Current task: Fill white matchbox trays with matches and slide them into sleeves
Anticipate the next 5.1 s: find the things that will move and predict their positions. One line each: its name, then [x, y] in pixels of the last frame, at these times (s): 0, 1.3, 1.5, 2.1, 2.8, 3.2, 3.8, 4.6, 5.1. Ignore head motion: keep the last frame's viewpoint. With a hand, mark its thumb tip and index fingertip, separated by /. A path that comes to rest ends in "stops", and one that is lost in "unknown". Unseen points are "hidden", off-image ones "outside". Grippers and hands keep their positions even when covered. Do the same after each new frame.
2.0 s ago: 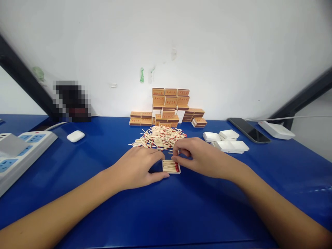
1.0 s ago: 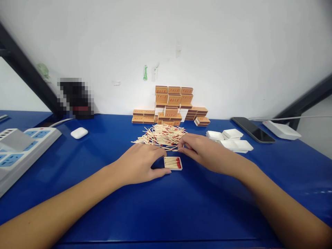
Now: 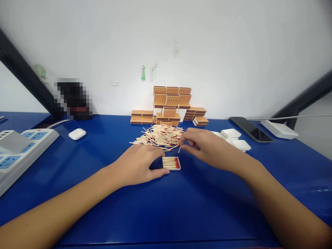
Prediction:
white matchbox tray filled with matches: [171, 163] [171, 163] [170, 162] [172, 168] [175, 167] [176, 167] [177, 168] [174, 166] [173, 163]
left hand: [168, 170]/[161, 162] [168, 169]/[160, 161] [169, 171]/[160, 161] [173, 181]/[161, 173] [173, 182]/[166, 176] [173, 179]/[165, 175] [174, 177]/[163, 168] [170, 174]/[166, 165] [171, 172]/[164, 161]
right hand: [183, 147]/[184, 150] [183, 142]/[186, 144] [184, 147]/[187, 150] [180, 168]/[185, 172] [178, 164]/[183, 168] [174, 157]/[183, 166] [179, 156]/[197, 166] [213, 128]/[212, 131] [208, 137]/[206, 131]

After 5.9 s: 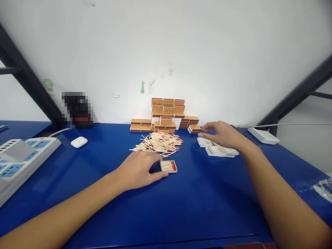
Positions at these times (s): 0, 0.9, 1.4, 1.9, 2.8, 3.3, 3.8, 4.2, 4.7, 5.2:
white matchbox tray filled with matches: [169, 167] [169, 167] [169, 167] [168, 165] [173, 144] [174, 142] [173, 137] [173, 136] [173, 136] [165, 135]
orange matchbox sleeve: [195, 128] [194, 128] [178, 134] [161, 143] [158, 143] [159, 143] [158, 139] [157, 138] [159, 138] [161, 136]
left hand: [167, 173]/[160, 166] [167, 171]/[161, 161] [164, 158]/[160, 141] [156, 150]/[158, 139] [159, 152]/[159, 138] [160, 153]/[161, 139] [158, 147]/[161, 137] [158, 145]/[159, 135] [158, 141]/[159, 133] [157, 140]/[158, 129]
right hand: [199, 133]/[201, 132] [191, 126]/[201, 126] [179, 136]/[184, 130] [168, 168]/[173, 157] [176, 151]/[174, 142] [175, 148]/[173, 139] [174, 141]/[174, 133] [173, 139]/[175, 132] [172, 140]/[174, 133] [168, 144]/[165, 126]

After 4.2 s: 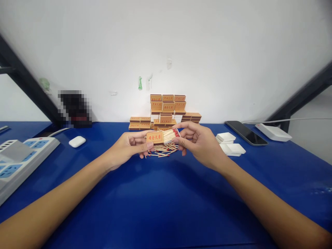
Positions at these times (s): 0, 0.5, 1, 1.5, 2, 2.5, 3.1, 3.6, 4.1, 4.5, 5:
white matchbox tray filled with matches: [171, 135] [171, 135] [163, 134] [137, 126] [144, 125] stops
orange matchbox sleeve: [155, 138] [157, 138] [158, 136] [137, 126] [144, 125] stops
white matchbox tray: [207, 140] [207, 140] [207, 140] [207, 140] [207, 140] [207, 140] [192, 146] [171, 169] [168, 170] [170, 178] [175, 189]
left hand: [155, 145]/[158, 134] [154, 141]/[158, 132] [154, 140]/[156, 128] [136, 127]/[136, 122] [144, 124]/[139, 121] [141, 125]/[140, 127] [153, 155]/[154, 150] [169, 185]/[164, 164] [165, 179]/[161, 169] [167, 190]/[163, 177] [171, 204]/[166, 185]
right hand: [170, 139]/[173, 131] [169, 140]/[173, 132] [165, 144]/[163, 125] [169, 140]/[167, 129] [176, 133]/[174, 136] [206, 125]/[206, 128] [186, 152]/[185, 145] [179, 178]/[175, 165] [174, 143]/[174, 142] [157, 145]/[157, 142] [134, 159]/[137, 147]

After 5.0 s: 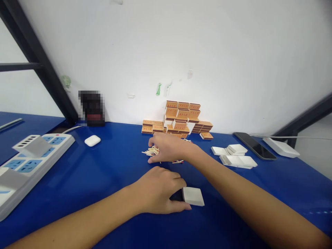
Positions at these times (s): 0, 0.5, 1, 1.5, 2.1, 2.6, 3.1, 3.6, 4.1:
white matchbox tray: [193, 196] [191, 192] [183, 175] [185, 175] [184, 174] stops
small bunch of red-tipped matches: [150, 151] [155, 151] [176, 139] [180, 170] [184, 172] [181, 174] [180, 172] [180, 173] [179, 174]
left hand: [190, 211]/[183, 191] [188, 205]/[181, 189] [181, 184]/[175, 176] [182, 181]/[171, 177] [182, 182]/[174, 174] [182, 181]/[171, 176] [183, 182]/[172, 175] [181, 181]/[174, 174] [180, 181]/[167, 177]
right hand: [151, 162]/[152, 150] [161, 158]/[166, 158] [174, 143]/[181, 146] [181, 171]/[186, 174] [191, 172]/[185, 172] [184, 169]/[180, 168] [190, 173]/[191, 177] [185, 170]/[184, 172] [185, 175]/[174, 176]

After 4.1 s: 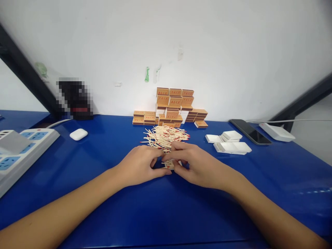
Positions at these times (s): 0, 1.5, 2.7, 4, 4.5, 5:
left hand: [170, 171]/[156, 167] [167, 170]/[162, 165] [170, 172]/[163, 165] [170, 172]/[162, 165] [170, 172]/[164, 164] [170, 172]/[166, 162]
right hand: [173, 164]/[162, 165] [169, 168]/[171, 170] [183, 174]/[179, 179] [171, 156]/[169, 159] [180, 162]/[176, 163] [173, 156]/[170, 158]

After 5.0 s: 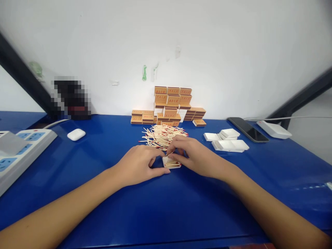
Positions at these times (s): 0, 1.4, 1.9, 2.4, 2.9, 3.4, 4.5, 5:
white matchbox tray: [172, 162] [171, 166] [172, 164] [172, 165] [175, 174] [173, 170] stops
small bunch of red-tipped matches: [172, 164] [171, 169] [172, 166] [172, 166] [175, 174] [174, 170] stops
left hand: [169, 171]/[164, 161] [169, 173]/[162, 168] [169, 172]/[164, 164] [168, 174]/[165, 166] [169, 184]/[167, 174] [168, 178]/[165, 170] stops
right hand: [171, 155]/[168, 157] [174, 167]/[174, 170] [180, 168]/[182, 169] [179, 163]/[181, 166] [172, 153]/[173, 156] [176, 154]/[179, 157] [188, 144]/[191, 148] [181, 146]/[179, 148]

